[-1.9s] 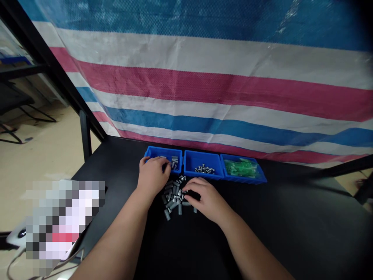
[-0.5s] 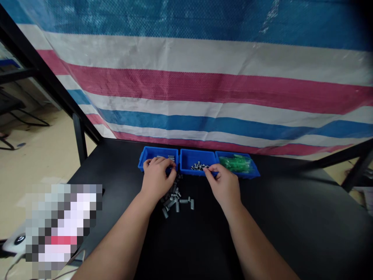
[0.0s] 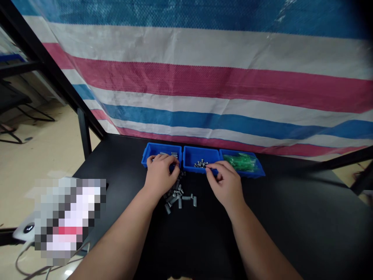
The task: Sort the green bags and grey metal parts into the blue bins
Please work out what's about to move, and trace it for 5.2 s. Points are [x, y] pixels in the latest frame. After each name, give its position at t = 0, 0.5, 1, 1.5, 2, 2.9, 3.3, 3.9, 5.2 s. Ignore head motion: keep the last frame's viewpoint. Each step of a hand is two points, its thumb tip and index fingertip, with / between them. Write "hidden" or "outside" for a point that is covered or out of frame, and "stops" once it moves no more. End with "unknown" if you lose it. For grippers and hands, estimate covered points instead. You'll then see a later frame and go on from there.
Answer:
grey metal sleeve: [195, 201] [195, 201] [196, 177] [189, 167] hidden hidden hidden hidden hidden
grey metal sleeve: [186, 198] [186, 198] [186, 198] [186, 198] [186, 197] [158, 160] [155, 159] [156, 160] hidden
small silver screw: [192, 195] [192, 195] [192, 195] [192, 195] [192, 195] [192, 195] [199, 189] [211, 163] hidden
left hand: [177, 165]/[179, 166] [176, 165]/[179, 165] [188, 176]/[194, 170] [186, 168]/[186, 167] [170, 161]/[171, 159] [165, 156]/[167, 153] [161, 153]/[163, 152] [162, 155]/[164, 154] [168, 157]/[171, 157]
right hand: [208, 169]/[206, 169] [197, 203]/[192, 193] [198, 182]/[196, 175] [196, 179]/[196, 176] [188, 199]/[187, 197] [194, 184]/[192, 186] [197, 196]/[192, 194] [213, 165]/[210, 165] [189, 189]/[184, 191]

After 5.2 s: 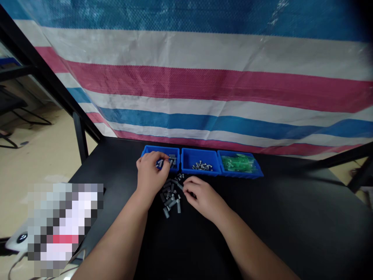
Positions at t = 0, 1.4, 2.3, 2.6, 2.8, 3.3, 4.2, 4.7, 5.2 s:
grey metal sleeve: [180, 187] [180, 187] [190, 173] hidden hidden hidden hidden hidden hidden
left hand: [166, 160]/[169, 160] [167, 161]/[169, 162] [185, 175]/[189, 174] [166, 160]/[167, 160] [167, 163]/[169, 162] [176, 177]/[178, 173] [159, 167]/[161, 163] [160, 170]/[163, 167] [159, 173]/[163, 170]
right hand: [188, 192]/[183, 194] [201, 176]/[196, 174] [193, 183]/[191, 178] [179, 192]/[172, 182] [180, 190]/[176, 184] [189, 184]/[185, 178] [176, 203]/[179, 190] [176, 201]/[178, 196] [185, 188]/[183, 187]

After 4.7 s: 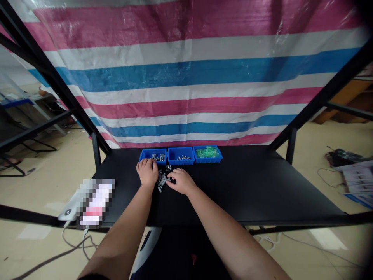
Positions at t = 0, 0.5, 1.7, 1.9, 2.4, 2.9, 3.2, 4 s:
right hand: [167, 182]/[168, 179] [172, 172]/[171, 173] [168, 178]/[166, 166] [168, 178]/[166, 166] [168, 177]/[165, 167] [169, 177]/[166, 167] [170, 175]/[166, 170] [178, 170]/[174, 169]

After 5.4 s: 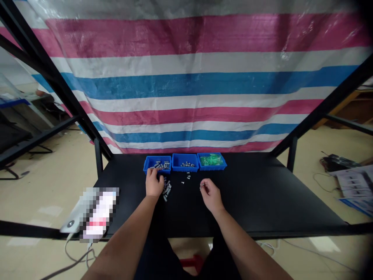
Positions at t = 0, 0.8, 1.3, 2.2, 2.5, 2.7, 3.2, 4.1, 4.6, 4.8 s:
small silver screw: [189, 177] [189, 177] [189, 177] [189, 179] [189, 182] [187, 182] [188, 163] hidden hidden hidden
right hand: [201, 185]/[201, 185] [200, 174]/[199, 174] [194, 162]/[192, 160] [190, 180]/[186, 179] [191, 185]/[186, 183] [190, 184]/[186, 185] [189, 163]/[187, 163] [189, 175]/[188, 175] [187, 165]/[187, 165] [182, 180]/[180, 178]

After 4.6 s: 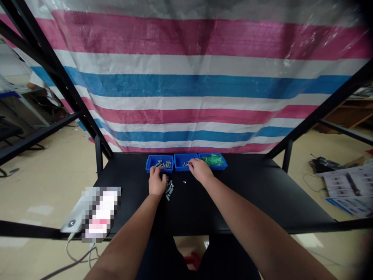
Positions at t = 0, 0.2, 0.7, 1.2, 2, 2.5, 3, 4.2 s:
small silver screw: [185, 182] [184, 181] [189, 164] hidden hidden hidden hidden hidden
left hand: [163, 174]/[164, 168] [164, 171]/[165, 168] [164, 173]/[166, 166] [162, 172]/[162, 166] [164, 172]/[164, 174] [165, 172]/[165, 175] [165, 172]/[165, 176] [174, 179]/[177, 177]
right hand: [190, 165]/[189, 165] [184, 180]/[183, 177] [191, 166]/[188, 164] [188, 177]/[184, 172] [182, 183]/[179, 183] [193, 165]/[193, 165] [178, 182]/[174, 180] [180, 183]/[179, 183]

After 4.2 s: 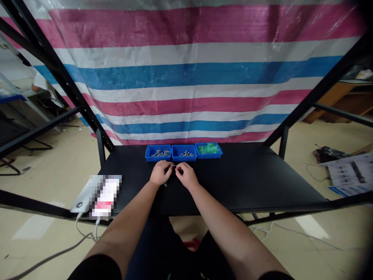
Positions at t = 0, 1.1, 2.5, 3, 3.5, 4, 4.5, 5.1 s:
left hand: [171, 166]/[174, 164] [165, 163]/[167, 159] [157, 158]/[157, 155] [158, 180]/[160, 177] [166, 187]/[166, 183] [159, 170]/[158, 169] [158, 159]/[159, 155] [161, 180]/[159, 174]
right hand: [177, 169]/[176, 170] [175, 171]/[173, 169] [173, 173]/[169, 174] [188, 159]/[186, 156] [185, 164]/[181, 161] [170, 180]/[165, 176] [173, 175]/[170, 175] [186, 158]/[185, 157]

